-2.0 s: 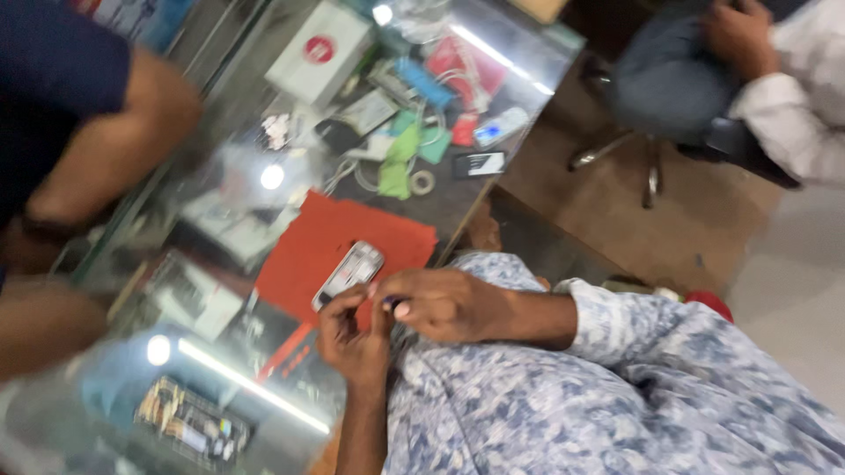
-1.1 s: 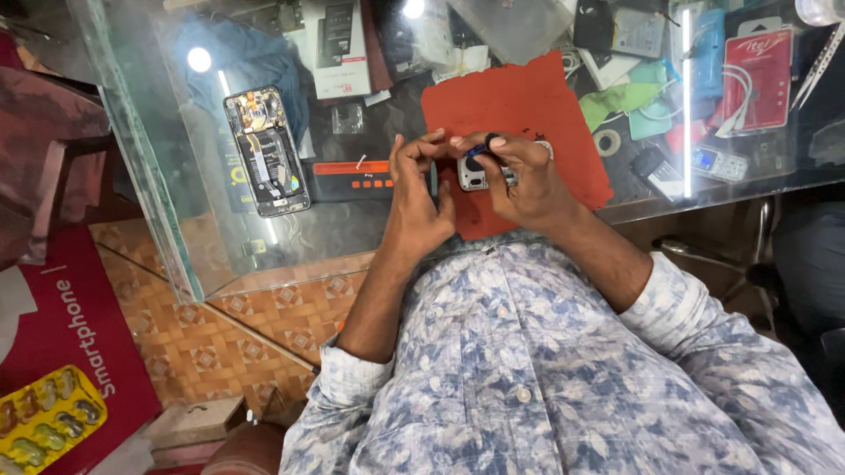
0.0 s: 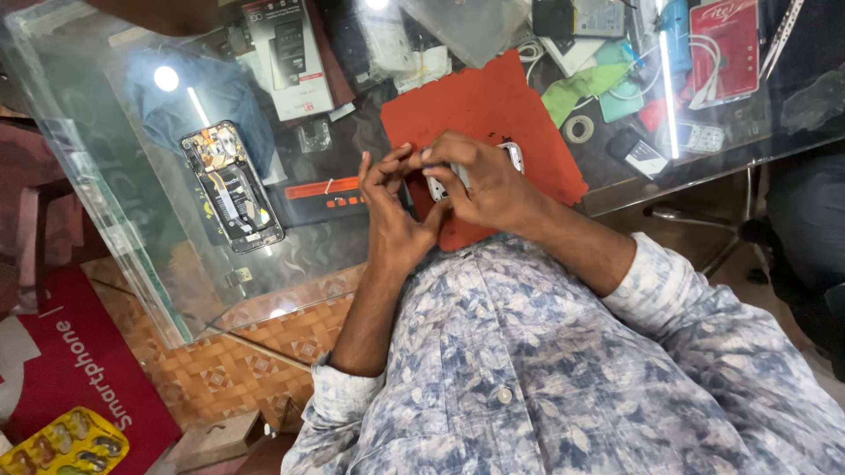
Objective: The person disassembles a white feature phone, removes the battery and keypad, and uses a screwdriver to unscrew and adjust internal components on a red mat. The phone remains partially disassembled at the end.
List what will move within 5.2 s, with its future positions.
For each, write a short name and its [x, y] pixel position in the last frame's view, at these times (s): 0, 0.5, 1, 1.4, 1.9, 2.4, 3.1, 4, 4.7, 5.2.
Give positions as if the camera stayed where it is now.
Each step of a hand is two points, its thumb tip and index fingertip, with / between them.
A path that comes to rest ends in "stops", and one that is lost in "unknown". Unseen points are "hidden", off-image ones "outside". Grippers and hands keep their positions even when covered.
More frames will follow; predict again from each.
blue precision screwdriver: [425, 161] [425, 166] [426, 172] [415, 168] [432, 152] [459, 135] [620, 138] [539, 198] [570, 166] [566, 164]
left hand: [452, 199]/[398, 160] [447, 200]/[399, 160] [449, 196]/[403, 162] [447, 194]/[391, 158] [440, 186]/[392, 154] [448, 190]/[405, 148] [471, 135]/[468, 138] [481, 205]/[456, 194] [431, 143]/[423, 133] [416, 133]/[407, 122]
right hand: [428, 173]/[430, 154] [426, 182]/[427, 164] [430, 200]/[451, 179] [427, 183]/[421, 168] [410, 161]/[436, 138] [450, 150]/[465, 133] [597, 147]/[662, 137] [518, 201]/[579, 200] [547, 170]/[619, 161] [546, 171]/[608, 158]

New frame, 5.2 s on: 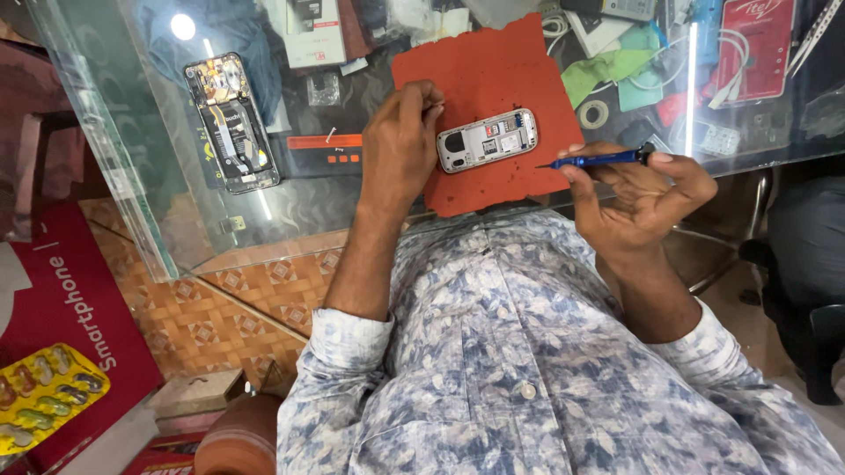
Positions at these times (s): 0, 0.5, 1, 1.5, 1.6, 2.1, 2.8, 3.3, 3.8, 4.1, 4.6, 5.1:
blue precision screwdriver: [599, 158] [581, 161] [594, 172] [587, 193] [587, 194] [572, 155] [565, 142] [560, 138] [561, 140] [559, 140] [558, 140] [550, 144]
left hand: [436, 106]/[429, 93] [434, 105]/[425, 86] [473, 146]/[449, 128] [514, 187]/[485, 174] [515, 188]/[484, 179] [525, 170]/[520, 140] [507, 158]/[518, 140] [515, 153]/[501, 111] [518, 150]/[502, 118] [517, 149]/[499, 118] [519, 150]/[499, 125] [517, 153]/[500, 127]
right hand: [574, 162]/[648, 157] [559, 167]/[627, 157] [569, 172]/[640, 179] [561, 189]/[636, 201] [562, 188]/[638, 200] [561, 158]/[604, 159] [557, 147]/[593, 143] [536, 150]/[590, 139] [542, 138]/[586, 130] [533, 138]/[586, 130] [545, 149]/[587, 136] [530, 164]/[573, 145]

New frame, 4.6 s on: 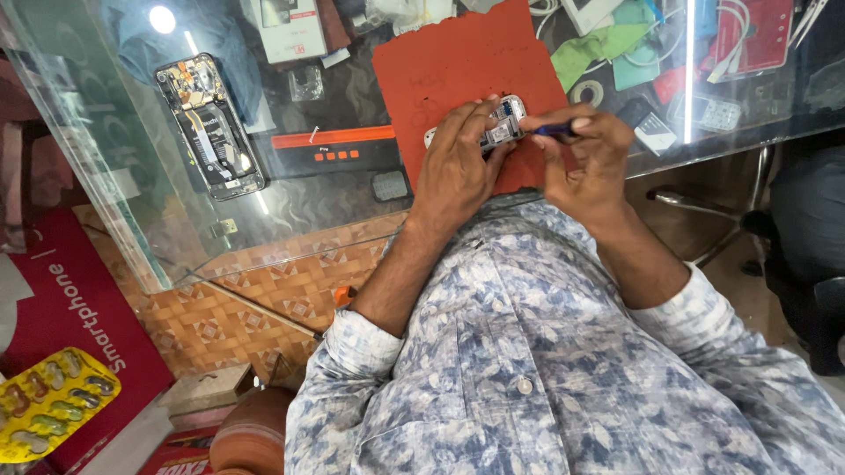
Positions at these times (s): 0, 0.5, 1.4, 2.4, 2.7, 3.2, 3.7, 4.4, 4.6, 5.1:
white feature phone: [479, 127] [479, 129] [484, 158] stops
blue precision screwdriver: [548, 131] [539, 136] [672, 107] [570, 165] [545, 179] [528, 191] [510, 141] [505, 137] [500, 137] [497, 131]
left hand: [509, 142]/[487, 118] [507, 146]/[487, 121] [473, 128]/[495, 111] [450, 161]/[427, 142] [474, 176]/[447, 151] [481, 174]/[455, 144] [464, 159]/[453, 122] [453, 165]/[455, 129] [450, 163]/[452, 129] [440, 148]/[424, 126]
right hand: [536, 140]/[578, 125] [521, 156]/[563, 137] [625, 110]/[737, 101] [533, 165]/[619, 169] [512, 182]/[585, 178] [500, 187]/[526, 188] [508, 147]/[530, 140] [505, 145]/[527, 133] [502, 145]/[523, 130] [489, 143]/[520, 119]

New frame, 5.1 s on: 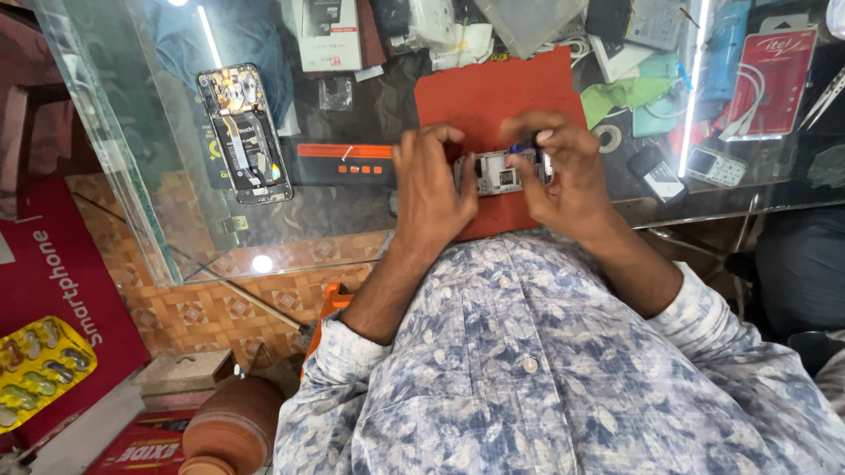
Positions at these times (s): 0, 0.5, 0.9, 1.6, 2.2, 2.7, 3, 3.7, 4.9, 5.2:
white feature phone: [502, 172] [502, 171] [503, 172] [503, 172] [506, 173] [510, 132] stops
blue precision screwdriver: [523, 149] [522, 160] [518, 151] [520, 155] [542, 197] [619, 122] [569, 166] [534, 194] [530, 163] [530, 161]
left hand: [465, 158]/[455, 135] [461, 139]/[458, 132] [450, 155]/[454, 138] [454, 152]/[459, 133] [432, 145]/[428, 139] [478, 176]/[459, 158] [495, 175]/[471, 151] [501, 178]/[479, 152] [479, 176]/[489, 146] [491, 176]/[496, 141]
right hand: [512, 160]/[547, 140] [499, 163]/[543, 151] [506, 164]/[541, 148] [503, 163]/[535, 154] [539, 199]/[532, 151] [593, 126]/[600, 109] [545, 179]/[625, 157] [521, 200]/[553, 194] [531, 167]/[561, 158] [519, 166]/[556, 155]

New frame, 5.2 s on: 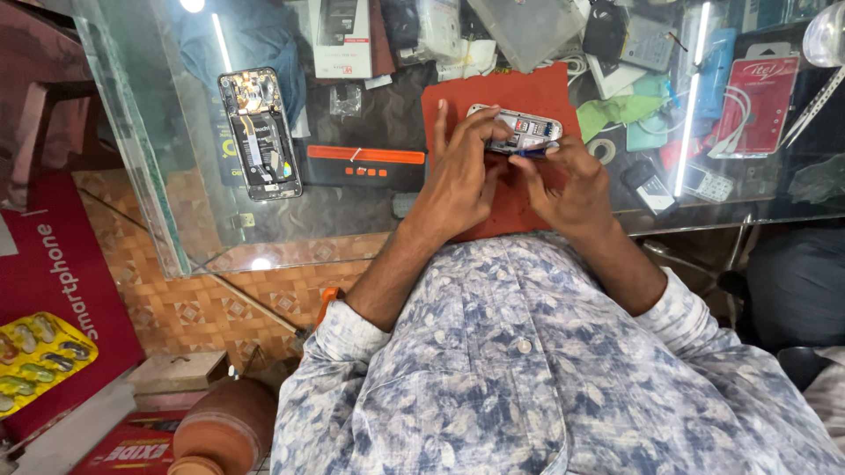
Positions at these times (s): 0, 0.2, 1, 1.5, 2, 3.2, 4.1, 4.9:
white feature phone: [514, 131] [516, 133] [519, 130] [519, 127] [521, 118] stops
blue precision screwdriver: [531, 154] [533, 152] [548, 145] [562, 141] [575, 140] [578, 163] [549, 130] [546, 132]
left hand: [493, 169]/[499, 133] [504, 165]/[502, 117] [506, 158]/[509, 131] [497, 165]/[501, 152] [501, 158]/[505, 143] [513, 162]/[489, 139] [503, 141]/[512, 111] [496, 142]/[510, 117]
right hand: [520, 160]/[556, 148] [524, 161]/[558, 150] [535, 156]/[571, 144] [547, 153]/[592, 139] [559, 151]/[606, 138] [558, 168]/[619, 162] [540, 141]/[573, 132] [538, 143]/[569, 130]

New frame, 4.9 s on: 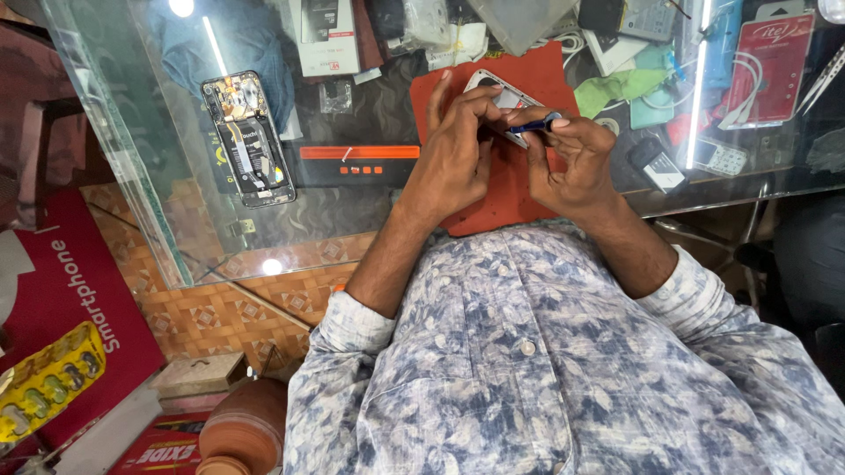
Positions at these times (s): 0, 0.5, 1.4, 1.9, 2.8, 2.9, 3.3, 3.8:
blue precision screwdriver: [531, 125] [529, 125] [520, 135] [513, 139] [515, 141] [517, 140] stops
left hand: [482, 138]/[493, 112] [494, 137]/[494, 112] [494, 133]/[492, 93] stops
right hand: [525, 136]/[553, 123] [524, 135]/[551, 122] [495, 141]/[533, 131] [509, 152]/[537, 138] [502, 150]/[537, 148] [516, 148]/[540, 141] [513, 144]/[544, 135] [507, 149]/[537, 147]

